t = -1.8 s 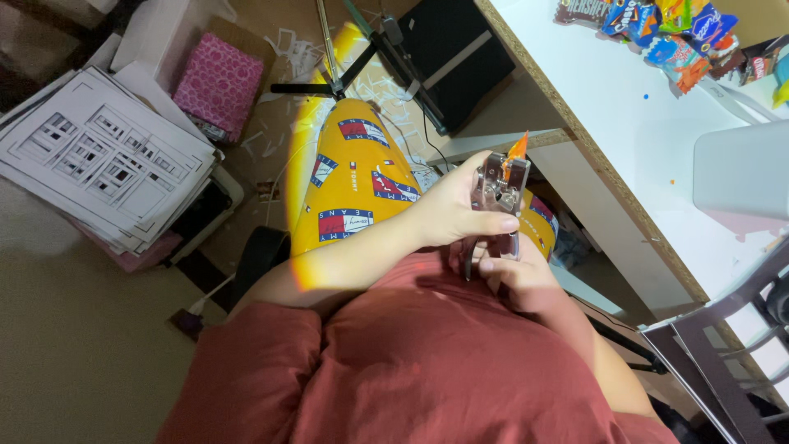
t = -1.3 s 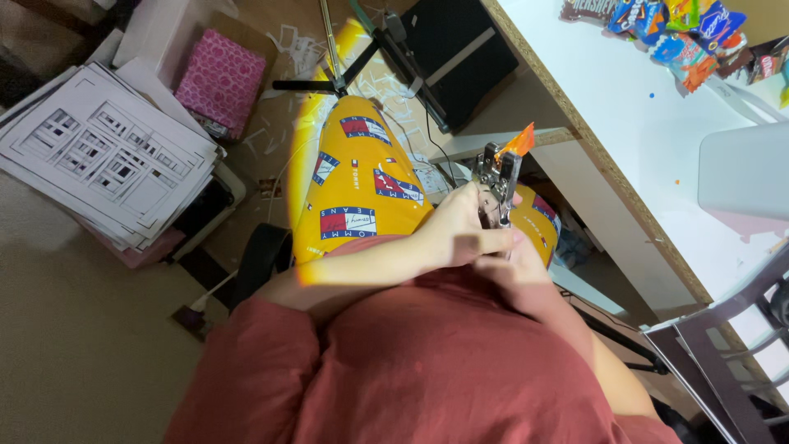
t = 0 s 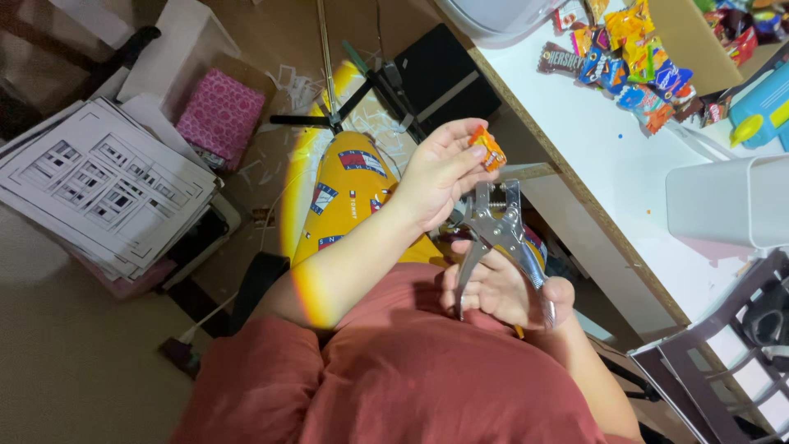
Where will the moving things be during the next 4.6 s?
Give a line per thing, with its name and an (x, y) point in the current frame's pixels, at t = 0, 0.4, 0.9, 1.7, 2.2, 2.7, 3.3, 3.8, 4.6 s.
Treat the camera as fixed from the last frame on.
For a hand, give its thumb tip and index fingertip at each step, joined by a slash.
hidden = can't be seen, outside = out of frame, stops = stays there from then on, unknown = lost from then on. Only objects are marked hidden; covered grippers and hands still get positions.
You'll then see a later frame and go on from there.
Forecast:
metal eyelet punch pliers: (497, 229) (582, 168) (597, 135) (597, 141) (602, 135) stops
orange mini snack packet: (488, 149) (487, 117) (517, 133) (565, 108) (586, 133) (592, 136) (602, 173) (597, 147) (566, 45)
left hand: (483, 152)/(484, 125) (487, 134)/(486, 86) (523, 146)/(518, 111) (571, 121)/(574, 97) (602, 141)/(603, 119) (582, 125)/(594, 110) (592, 164)/(604, 121) (591, 153)/(586, 114) (496, 134)/(519, 136)
right hand: (556, 304)/(455, 245) (562, 241)/(591, 171) (573, 188)/(630, 131) (586, 178)/(630, 144) (614, 140)/(612, 138) (610, 145)/(614, 139) (594, 180)/(610, 158) (621, 157)/(618, 145) (675, 45)/(673, 35)

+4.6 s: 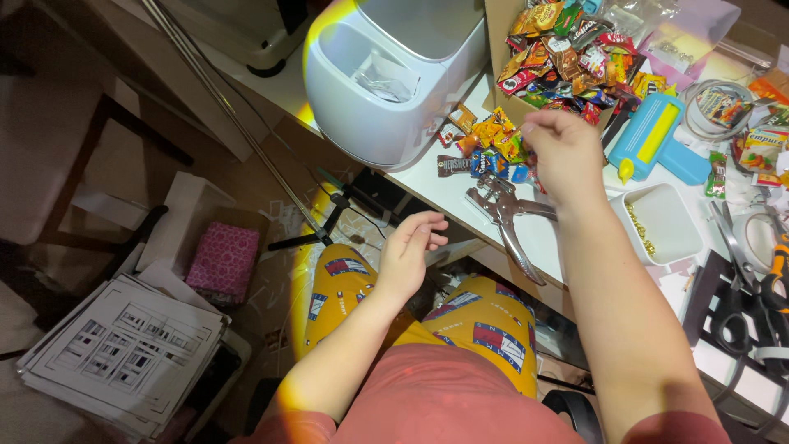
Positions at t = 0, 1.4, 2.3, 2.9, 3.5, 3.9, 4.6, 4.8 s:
brown and white mini snack packet: (563, 58) (469, 240) (449, 264) (452, 277) (469, 280) (468, 279) (464, 264) (466, 267)
left hand: (423, 225)/(442, 222) (465, 261)/(470, 236) (446, 254)/(446, 247) (441, 266)/(434, 272) (462, 292)/(452, 299) (470, 296)/(468, 304) (458, 280)/(460, 291) (455, 280)/(460, 291)
right hand: (530, 128)/(527, 121) (467, 261)/(471, 265) (469, 277)/(470, 280) (476, 281)/(476, 282) (491, 260)/(487, 261) (480, 261)/(474, 259) (471, 271)/(473, 242) (476, 276)/(472, 244)

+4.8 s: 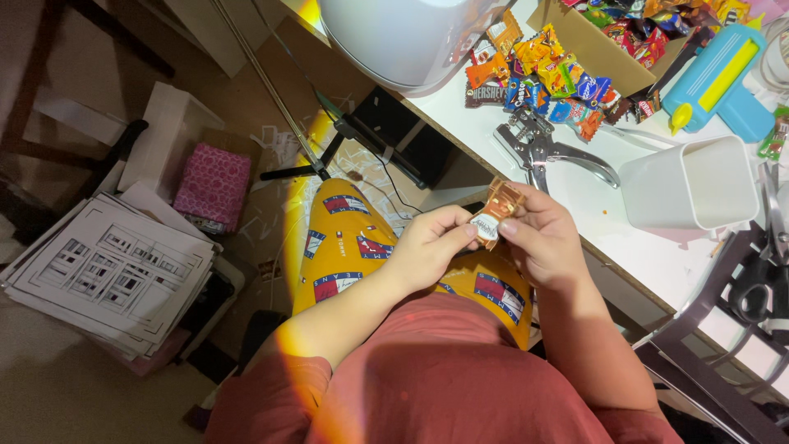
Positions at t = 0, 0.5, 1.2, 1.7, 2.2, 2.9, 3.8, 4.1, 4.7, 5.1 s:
metal eyelet punch pliers: (539, 148) (539, 148) (539, 148) (538, 149) (553, 196) (495, 240) (503, 243) (513, 242) (530, 245) (533, 245)
brown and white mini snack packet: (496, 213) (508, 240) (461, 199) (453, 184) (446, 176) (444, 179) (452, 197) (466, 212) (470, 218) (474, 220)
left hand: (476, 227)/(480, 239) (490, 250)/(492, 258) (468, 218)/(467, 187) (449, 196)/(453, 156) (460, 184)/(452, 164) (473, 193)/(443, 163) (474, 210)/(446, 180) (486, 225)/(464, 194) (502, 231)/(475, 204) (502, 232)/(477, 205)
right hand: (498, 224)/(497, 188) (504, 254)/(489, 239) (528, 189)/(563, 138) (532, 217)/(563, 135) (543, 274)/(540, 190) (558, 327)/(465, 240) (567, 328)/(476, 238) (577, 326)/(482, 240) (606, 321)/(491, 247) (614, 321)/(491, 245)

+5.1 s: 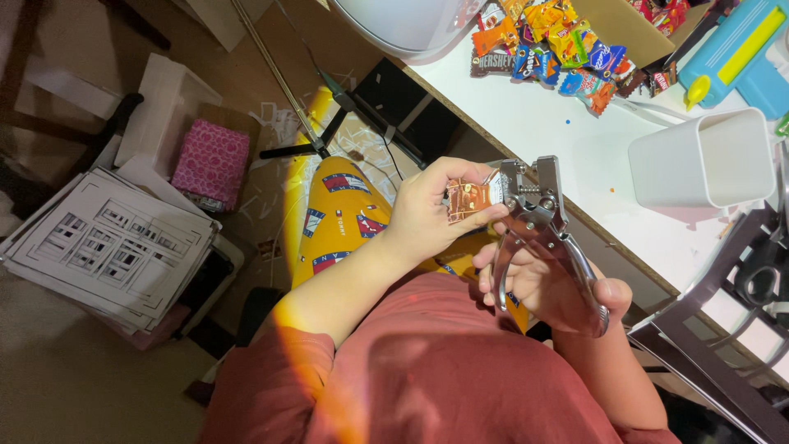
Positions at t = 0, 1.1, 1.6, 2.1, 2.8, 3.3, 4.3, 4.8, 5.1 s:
metal eyelet punch pliers: (535, 220) (523, 213) (545, 193) (544, 125) (550, 119) stops
brown and white mini snack packet: (475, 197) (465, 191) (460, 182) (457, 176) (474, 179) (478, 184) (485, 193) (483, 205) (477, 201)
tiny gold eyelet: hidden hidden hidden hidden hidden hidden (596, 194) (561, 203) (540, 209)
left hand: (503, 210)/(478, 182) (496, 207)/(477, 177) (485, 199)/(464, 165) (478, 197)/(466, 160) (491, 199)/(480, 169) (494, 206)/(485, 176) (501, 213)/(491, 181) (505, 226)/(495, 190) (497, 221)/(488, 187)
right hand: (616, 301)/(492, 223) (574, 302)/(504, 233) (572, 266)/(518, 196) (521, 188)/(565, 126) (710, 169)/(689, 159) (662, 180)/(683, 176) (600, 185)/(627, 187) (508, 207)/(519, 225) (510, 202)/(507, 207)

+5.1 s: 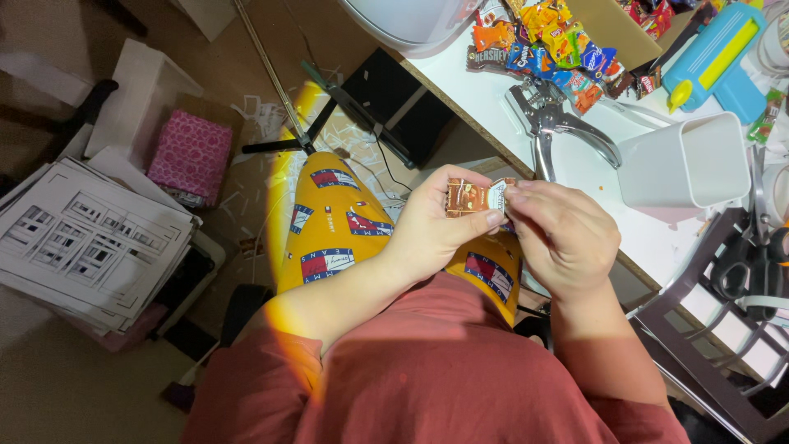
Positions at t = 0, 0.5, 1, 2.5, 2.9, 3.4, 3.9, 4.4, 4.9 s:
metal eyelet punch pliers: (547, 117) (547, 117) (547, 117) (547, 117) (547, 117) (542, 121) (560, 153) (493, 221) (492, 221)
brown and white mini snack packet: (478, 197) (479, 202) (481, 206) (505, 181) (479, 165) (445, 166) (443, 146) (446, 146) (457, 155)
tiny gold eyelet: (540, 206) (506, 214) (507, 217) (502, 210) hidden hidden hidden hidden hidden
left hand: (497, 217)/(488, 184) (495, 224)/(486, 189) (498, 226)/(489, 190) (495, 206)/(494, 198) (481, 189)/(481, 179) (469, 187)/(474, 163) (438, 143)/(464, 137) (450, 150)/(465, 145) (457, 159)/(471, 154)
right hand: (513, 198)/(510, 203) (508, 209)/(511, 206) (511, 208)/(511, 211) (505, 210)/(499, 208) (520, 178)/(562, 134) (528, 190)/(565, 115) (542, 224)/(566, 141) (570, 293)/(467, 236) (570, 289)/(467, 237)

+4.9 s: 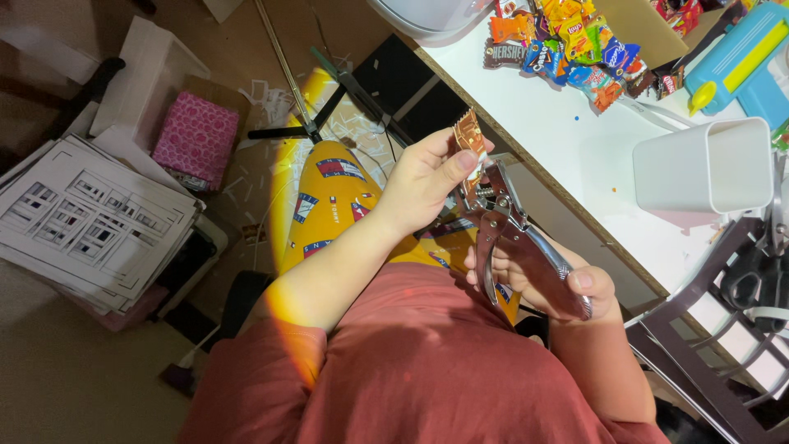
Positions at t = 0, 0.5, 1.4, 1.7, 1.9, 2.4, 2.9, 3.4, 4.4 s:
metal eyelet punch pliers: (504, 217) (502, 217) (490, 194) (498, 203) (496, 198) (498, 201) (484, 193) (478, 211) (483, 211)
brown and white mini snack packet: (471, 148) (471, 143) (494, 123) (520, 138) (517, 133) (529, 149) (500, 136) (476, 137) (482, 136)
left hand: (471, 151)/(486, 147) (469, 147)/(487, 139) (517, 233)/(510, 191) (521, 252)/(517, 211) (518, 246)/(515, 212) (517, 251)/(494, 226) (502, 239)/(491, 219) (467, 155)/(490, 133) (468, 154)/(494, 139)
right hand: (582, 291)/(477, 233) (573, 287)/(493, 224) (476, 256)/(488, 208) (472, 261)/(480, 219) (468, 261)/(473, 221) (460, 252)/(457, 222) (456, 247)/(446, 224) (469, 280)/(450, 248) (518, 285)/(449, 234)

